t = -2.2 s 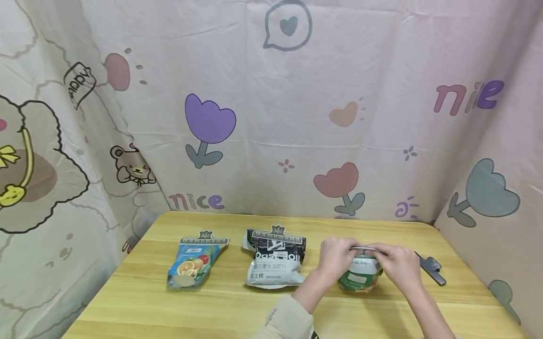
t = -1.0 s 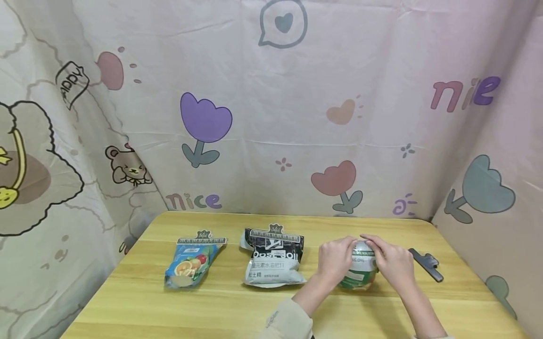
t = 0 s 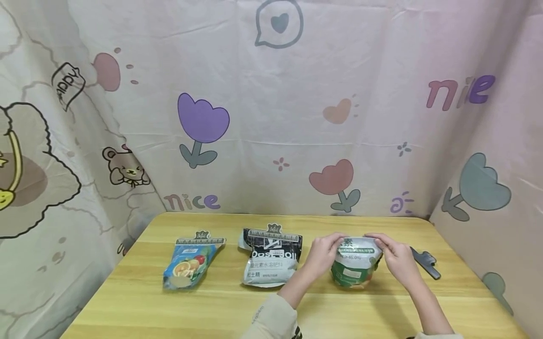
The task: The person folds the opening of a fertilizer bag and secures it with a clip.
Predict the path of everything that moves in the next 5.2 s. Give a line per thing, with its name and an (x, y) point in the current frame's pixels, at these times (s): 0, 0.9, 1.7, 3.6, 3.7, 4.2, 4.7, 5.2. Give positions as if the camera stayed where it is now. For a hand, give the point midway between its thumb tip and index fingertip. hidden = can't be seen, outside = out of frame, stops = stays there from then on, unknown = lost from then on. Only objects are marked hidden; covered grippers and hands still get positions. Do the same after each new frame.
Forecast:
black bag clip: (425, 263) (425, 263) (425, 263) (411, 242) (407, 235) (397, 210) (384, 224) (377, 225)
right hand: (368, 240) (358, 244) (370, 244) (415, 239) (412, 233) (403, 212) (396, 224) (386, 224)

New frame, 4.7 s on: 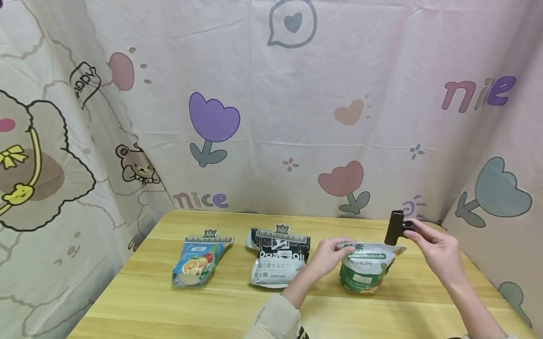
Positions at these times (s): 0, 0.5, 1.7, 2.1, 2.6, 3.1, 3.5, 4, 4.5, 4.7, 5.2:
green and white fertilizer bag: (366, 268) (366, 268) (365, 269) (364, 269) (366, 268) (367, 268) (364, 261) (361, 256) (365, 263) stops
black bag clip: (395, 228) (388, 228) (365, 243) (364, 245) (371, 244) (371, 244) (366, 232) (357, 225) (357, 237) stops
right hand: (408, 228) (398, 228) (364, 245) (362, 245) (404, 234) (378, 270) (371, 266) (362, 265) (373, 269) stops

